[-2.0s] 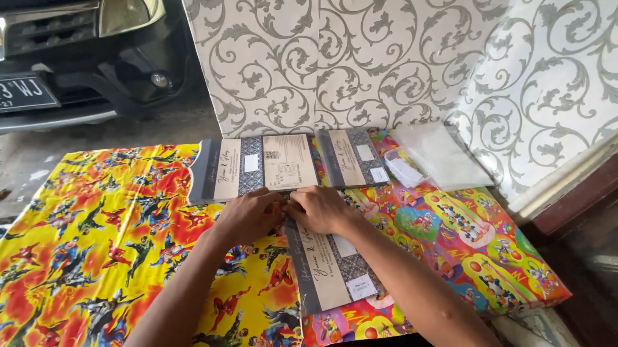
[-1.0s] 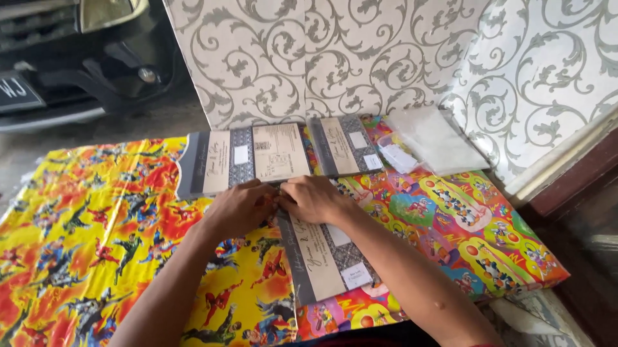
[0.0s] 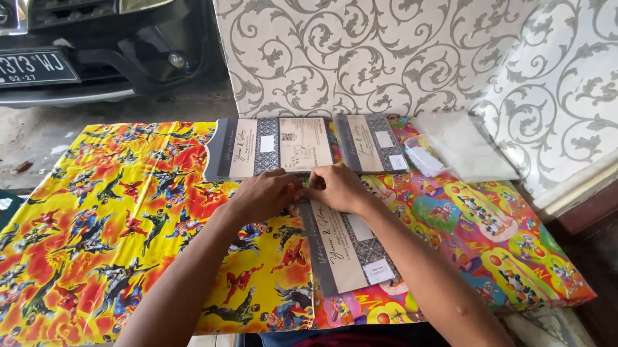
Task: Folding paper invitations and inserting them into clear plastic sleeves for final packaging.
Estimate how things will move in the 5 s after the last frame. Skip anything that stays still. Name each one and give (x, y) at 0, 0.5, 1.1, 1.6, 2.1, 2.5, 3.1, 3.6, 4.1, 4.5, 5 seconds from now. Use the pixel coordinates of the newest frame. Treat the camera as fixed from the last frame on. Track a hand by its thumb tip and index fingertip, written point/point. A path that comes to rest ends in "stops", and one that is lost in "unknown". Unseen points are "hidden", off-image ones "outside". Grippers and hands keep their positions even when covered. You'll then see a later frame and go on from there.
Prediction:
folded invitation in clear plastic sleeve: (344, 241) (347, 240) (346, 241) (346, 241) (346, 240) (346, 240) (346, 242) (346, 240) (346, 240) (346, 240) (337, 205)
left hand: (294, 196)/(299, 187) (300, 201)/(300, 187) (301, 202)/(303, 191) (302, 202)/(306, 192) (303, 202)/(306, 193) (304, 202)/(307, 194) (304, 202)/(306, 193) (304, 202)/(305, 194) (305, 202)/(306, 194) (313, 206)/(307, 195) (295, 173)/(291, 163)
right hand: (296, 191)/(312, 193) (301, 193)/(312, 193) (303, 197)/(318, 192) (316, 196)/(343, 187) (352, 191)/(374, 182) (342, 188)/(368, 188) (300, 200)/(332, 203) (311, 197)/(342, 195) (351, 191)/(377, 186) (369, 189)/(389, 188) (360, 174)/(359, 165)

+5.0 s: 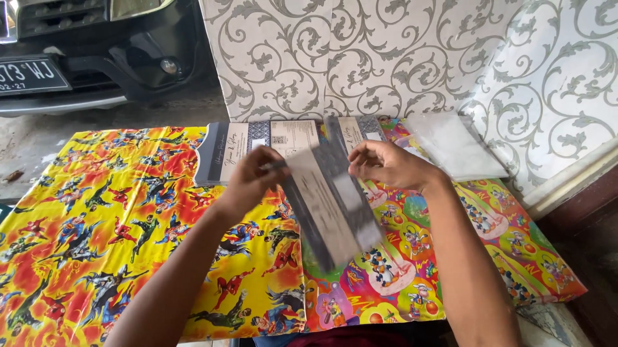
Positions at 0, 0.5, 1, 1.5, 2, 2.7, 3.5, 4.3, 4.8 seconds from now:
folded invitation in clear plastic sleeve: (328, 204) (316, 106) (304, 120) (296, 119) (355, 107) (362, 137) (355, 141) (352, 142) (353, 129)
left hand: (286, 173)/(282, 163) (270, 149)/(268, 142) (278, 160)/(275, 156) (271, 154)/(271, 148) (284, 165)/(286, 153) (287, 170)/(290, 159) (282, 174)/(285, 163) (281, 182)/(286, 157) (267, 174)/(279, 166)
right hand: (351, 173)/(350, 164) (348, 153)/(351, 141) (340, 158)/(349, 119) (325, 172)/(326, 132) (380, 157)/(382, 116) (390, 171)/(387, 144) (384, 169)/(380, 155) (354, 168)/(357, 154) (352, 157)/(355, 154)

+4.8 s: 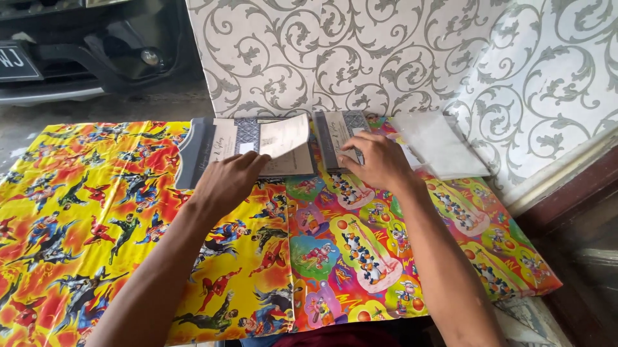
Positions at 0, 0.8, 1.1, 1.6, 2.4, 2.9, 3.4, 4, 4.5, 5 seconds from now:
cream and navy paper invitation: (248, 147) (318, 173) (324, 179) (327, 177) (330, 163) (310, 159) (306, 157) (302, 158) (267, 160) (260, 162)
left hand: (254, 171)/(266, 163) (269, 191)/(277, 172) (251, 179)/(254, 166) (250, 175)/(256, 166) (263, 171)/(270, 155) (272, 168)/(277, 151) (292, 182)/(301, 153) (299, 186)/(308, 145) (224, 150)/(258, 101) (195, 128)/(231, 108)
right hand: (340, 155)/(343, 151) (356, 153)/(353, 143) (361, 156)/(362, 148) (361, 158)/(366, 147) (368, 134)/(367, 125) (356, 129)/(342, 120) (343, 125)/(331, 104) (318, 142)/(312, 120) (297, 172)/(289, 150) (311, 175)/(315, 164)

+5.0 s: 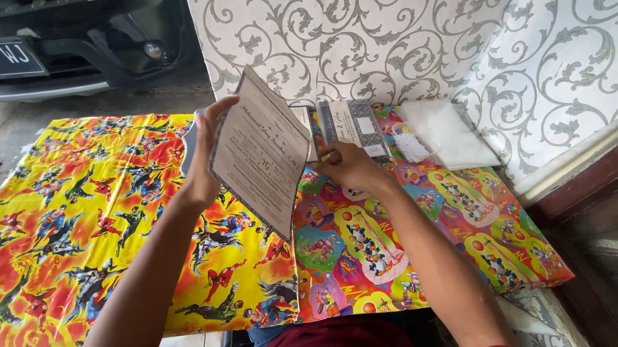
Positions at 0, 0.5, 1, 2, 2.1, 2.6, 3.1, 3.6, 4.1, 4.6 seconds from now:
cream and navy paper invitation: (263, 154) (260, 152) (292, 143) (311, 164) (310, 173) (307, 188) (308, 186) (308, 173) (305, 159) (305, 170)
left hand: (197, 120)/(233, 100) (214, 137)/(224, 113) (244, 142)/(245, 127) (259, 167)/(271, 156) (259, 174)/(269, 167) (254, 187)/(266, 184) (249, 195)/(263, 185) (260, 202)/(265, 189) (260, 181)/(255, 185) (263, 198)/(259, 171)
right hand: (316, 167)/(319, 156) (313, 162)/(315, 150) (344, 132)/(351, 112) (351, 149)/(352, 139) (350, 157)/(349, 147) (350, 170)/(345, 165) (356, 176)/(348, 166) (359, 178)/(348, 165) (359, 179)/(357, 181) (349, 184)/(367, 194)

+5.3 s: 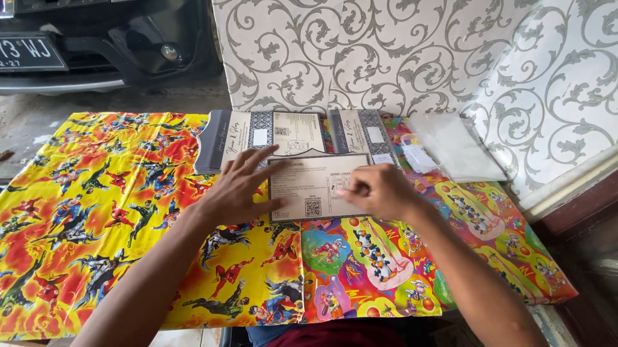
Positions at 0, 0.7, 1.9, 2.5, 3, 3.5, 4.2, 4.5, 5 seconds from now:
left hand: (290, 204)/(290, 162) (282, 207)/(290, 177) (289, 204)/(278, 167) stops
right hand: (341, 192)/(360, 199) (274, 214)/(316, 218) (264, 222)/(309, 214) (265, 221)/(309, 215) (270, 219)/(312, 217) (269, 218)/(307, 218) (264, 219)/(308, 215) (265, 217)/(308, 216) (288, 224)/(327, 221)

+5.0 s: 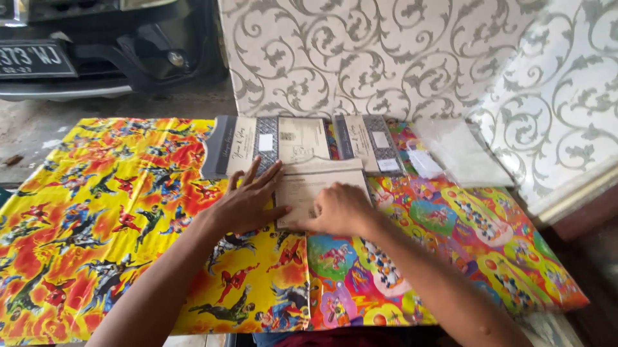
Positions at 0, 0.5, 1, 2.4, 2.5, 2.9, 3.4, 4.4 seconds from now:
cream and navy paper invitation: (323, 194) (323, 193) (322, 193) (333, 213) stops
left hand: (293, 210)/(284, 172) (291, 211)/(284, 172) (292, 211)/(279, 167) (285, 205)/(286, 197) (283, 204)/(285, 195) (282, 206)/(285, 200) (278, 205)/(279, 198) (279, 207)/(279, 199)
right hand: (293, 230)/(332, 228) (374, 221)/(393, 217) (387, 222)/(397, 218) (322, 199)/(334, 198) (323, 200)/(333, 198) (299, 190)/(315, 198) (287, 191)/(305, 203) (299, 182)/(332, 186)

